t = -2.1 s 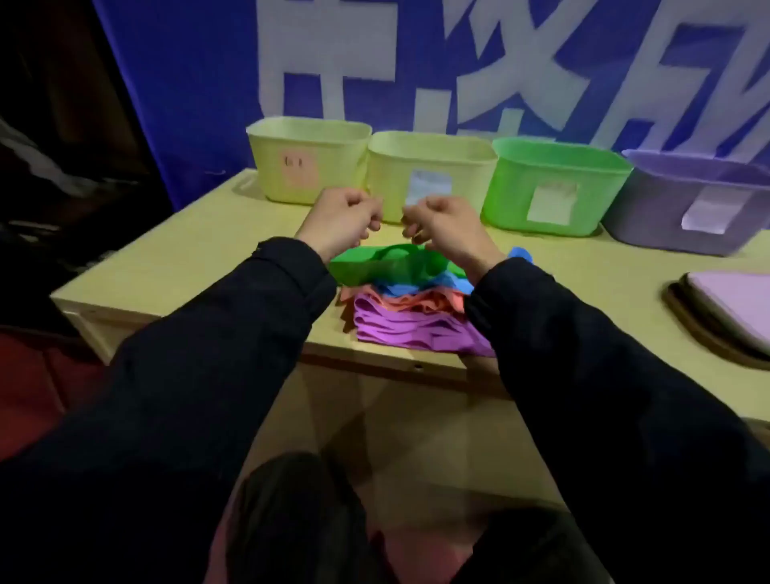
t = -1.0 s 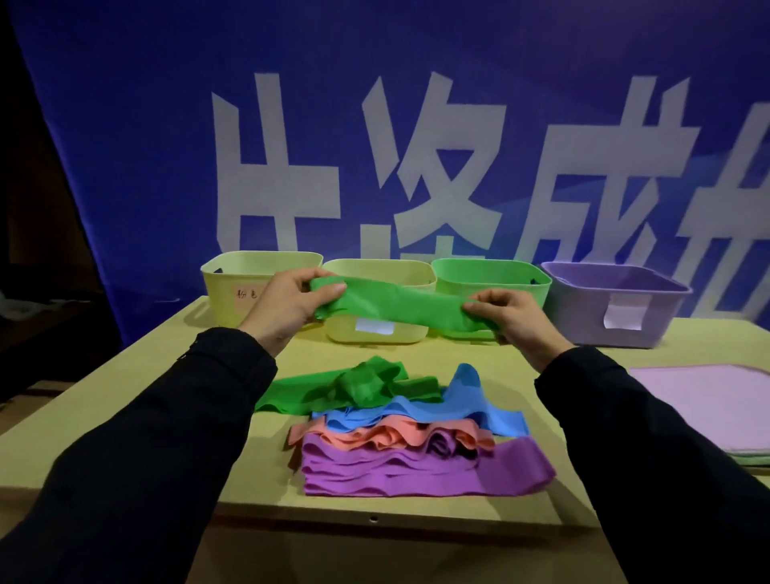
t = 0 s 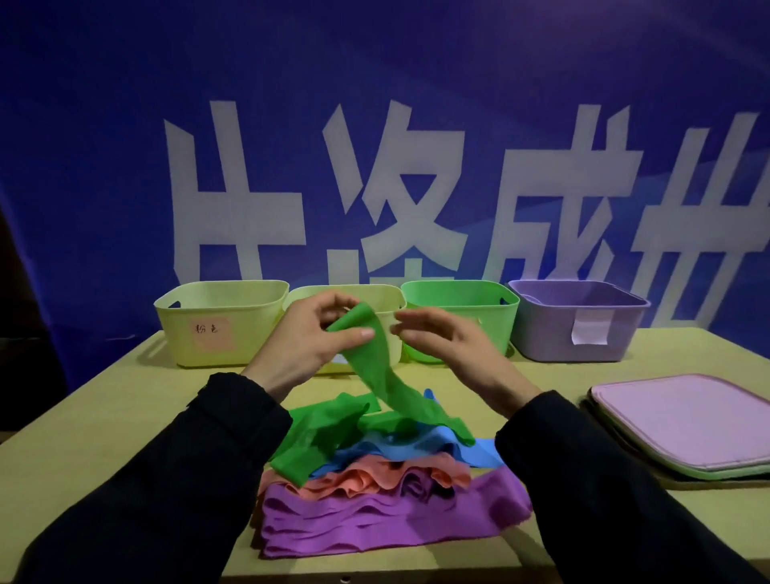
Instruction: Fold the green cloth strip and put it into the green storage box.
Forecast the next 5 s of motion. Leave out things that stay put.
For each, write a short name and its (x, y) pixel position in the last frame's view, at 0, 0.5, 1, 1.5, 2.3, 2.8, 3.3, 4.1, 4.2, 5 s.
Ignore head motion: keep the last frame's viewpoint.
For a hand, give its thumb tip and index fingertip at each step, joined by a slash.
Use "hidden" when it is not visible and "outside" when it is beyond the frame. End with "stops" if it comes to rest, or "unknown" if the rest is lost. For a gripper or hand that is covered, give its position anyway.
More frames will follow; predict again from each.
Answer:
green cloth strip: (391, 385) (381, 376) (363, 402) (342, 412) (338, 415) (347, 398) (356, 419) (346, 405) (351, 403) (342, 414)
left hand: (369, 334)/(364, 316) (355, 296)/(364, 299) (358, 357)/(375, 376) (350, 364)/(356, 362) (341, 366)/(340, 350) (331, 344)/(334, 358) (336, 348)/(347, 349) (339, 350)/(341, 348) (345, 352)/(342, 347) (342, 364)/(342, 352)
right hand: (404, 336)/(395, 319) (362, 319)/(361, 330) (378, 366)/(380, 368) (366, 369)/(368, 371) (354, 365)/(352, 355) (370, 343)/(366, 336) (335, 383)/(344, 357) (358, 350)/(356, 345) (362, 353)/(359, 351) (360, 365)/(353, 356)

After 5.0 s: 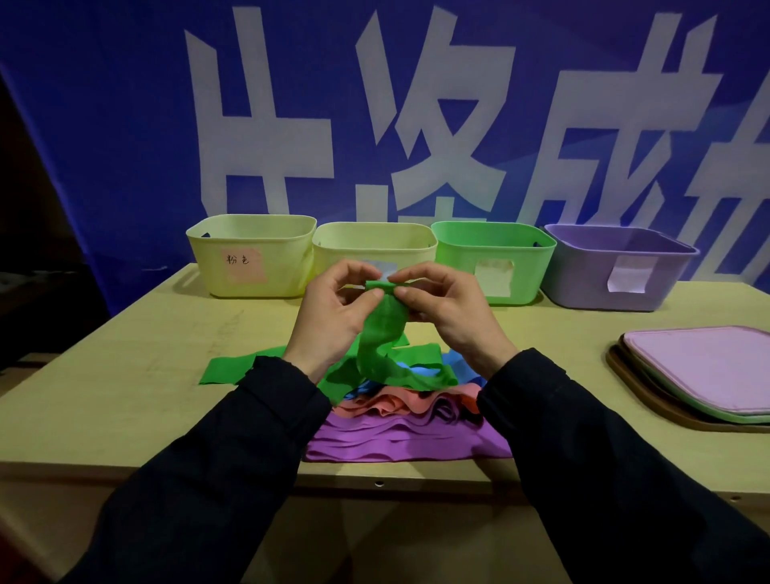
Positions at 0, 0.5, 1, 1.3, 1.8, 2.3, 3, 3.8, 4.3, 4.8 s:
green cloth strip: (379, 340) (379, 339) (392, 329) (386, 336) (433, 331) (432, 326) (411, 322) (408, 324) (398, 316) (393, 318)
left hand: (379, 292)/(381, 279) (381, 293)/(379, 279) (378, 271)/(378, 291) (379, 276)/(380, 275) (392, 299)/(395, 284) (377, 296)/(389, 278) (381, 297)/(391, 275) (379, 303)/(389, 280) (367, 299)/(377, 279) (370, 304)/(380, 278)
right hand: (397, 293)/(391, 284) (386, 292)/(385, 279) (393, 286)/(396, 268) (386, 300)/(380, 293) (394, 287)/(416, 281) (391, 293)/(390, 285) (388, 298)/(384, 290) (388, 302)/(399, 304) (398, 302)/(410, 312) (398, 307)/(410, 314)

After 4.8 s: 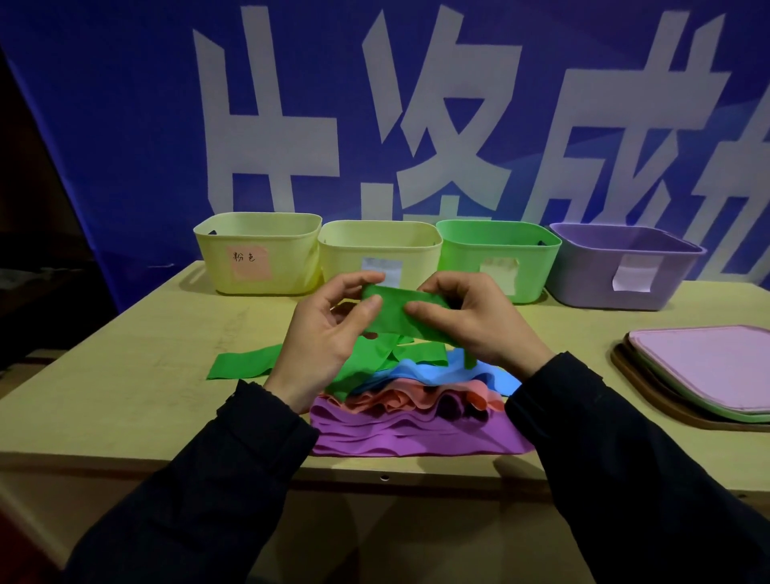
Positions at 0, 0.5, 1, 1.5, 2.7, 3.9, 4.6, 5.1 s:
green cloth strip: (399, 314) (398, 311) (400, 312) (400, 307) (390, 310) (378, 315) (385, 314) (384, 312)
left hand: (376, 300)/(387, 275) (371, 301)/(374, 272) (365, 299)/(366, 273) (356, 294)/(364, 269) (359, 302)/(364, 277) (376, 309)/(369, 289) (374, 306)/(383, 285) (375, 306)/(386, 282)
right hand: (405, 303)/(416, 311) (407, 303)/(428, 312) (411, 299)/(428, 311) (416, 302)/(426, 309) (410, 306)/(410, 306) (393, 307)/(396, 312) (394, 306)/(400, 307) (386, 310)/(402, 308)

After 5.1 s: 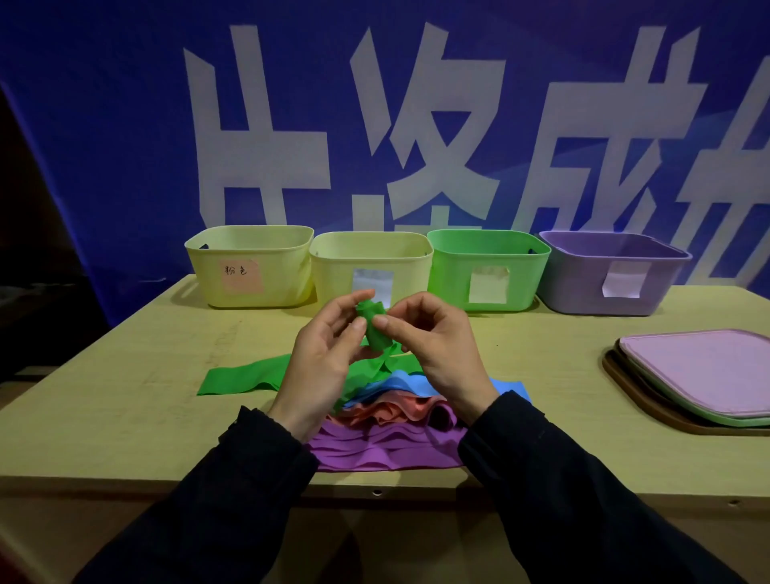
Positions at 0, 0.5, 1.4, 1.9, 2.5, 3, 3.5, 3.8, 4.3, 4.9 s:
green cloth strip: (373, 325) (382, 315) (481, 252) hidden hidden hidden hidden hidden hidden hidden
green cloth strip: (366, 373) (366, 373) (366, 373) (366, 373) (366, 373) (366, 373) (340, 394) (343, 373) (394, 333) (426, 326)
left hand: (364, 319)/(374, 295) (381, 308)/(386, 294) (475, 246)/(468, 247) (465, 243)/(463, 244) (427, 258)/(426, 267) (380, 305)/(379, 314) (350, 387)/(311, 384) (338, 343)/(329, 337) (371, 304)/(393, 287) (401, 286)/(406, 291)
right hand: (375, 323)/(390, 321) (389, 329)/(401, 324) (488, 248)/(496, 248) (481, 247)/(484, 246) (451, 275)/(454, 278) (392, 328)/(399, 330) (355, 347)/(357, 351) (369, 339)/(368, 341) (400, 299)/(396, 285) (421, 290)/(420, 289)

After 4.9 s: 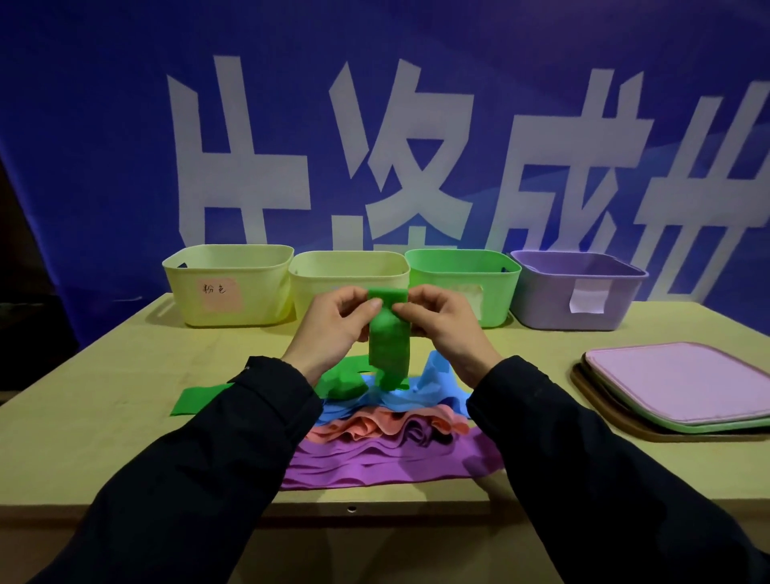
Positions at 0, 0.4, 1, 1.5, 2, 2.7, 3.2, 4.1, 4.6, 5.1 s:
green cloth strip: (389, 341) (387, 343) (390, 341) (390, 346) (386, 347) (393, 352) (402, 347) (404, 343) (404, 345) (390, 334)
left hand: (375, 304)/(381, 308) (379, 303)/(383, 301) (376, 308)/(387, 300) (385, 315)/(386, 300) (383, 311)/(384, 303) (382, 303)/(384, 316) (379, 316)/(383, 305) (370, 311)/(375, 295) (371, 322)/(366, 305) (374, 318)/(367, 304)
right hand: (395, 307)/(394, 306) (399, 302)/(396, 305) (399, 305)/(393, 298) (396, 312)/(393, 301) (393, 319)/(395, 313) (391, 328)/(387, 315) (390, 324)/(402, 319) (383, 324)/(378, 308) (385, 319)/(388, 322) (389, 312)/(390, 319)

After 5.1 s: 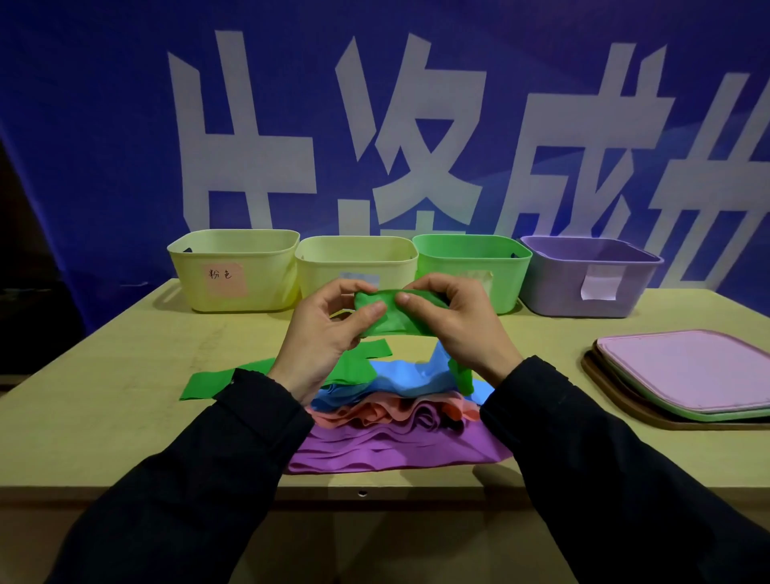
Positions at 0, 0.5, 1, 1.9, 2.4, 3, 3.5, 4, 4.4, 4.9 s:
green cloth strip: (407, 318) (401, 315) (399, 312) (405, 318) (398, 317) (400, 323) (393, 326) (397, 331) (397, 329) (397, 324)
left hand: (385, 303)/(378, 288) (370, 298)/(370, 277) (368, 293)/(372, 278) (389, 303)/(382, 285) (377, 306)/(377, 280) (385, 305)/(384, 291) (377, 312)/(373, 295) (380, 324)/(375, 295) (380, 318)/(379, 300) (368, 314)/(380, 297)
right hand: (400, 297)/(400, 304) (391, 294)/(393, 301) (384, 293)/(389, 288) (380, 300)/(393, 298) (391, 302)/(398, 306) (391, 304)/(397, 312) (395, 309)/(401, 317) (396, 312)/(403, 323) (399, 314)/(413, 324) (408, 311)/(415, 316)

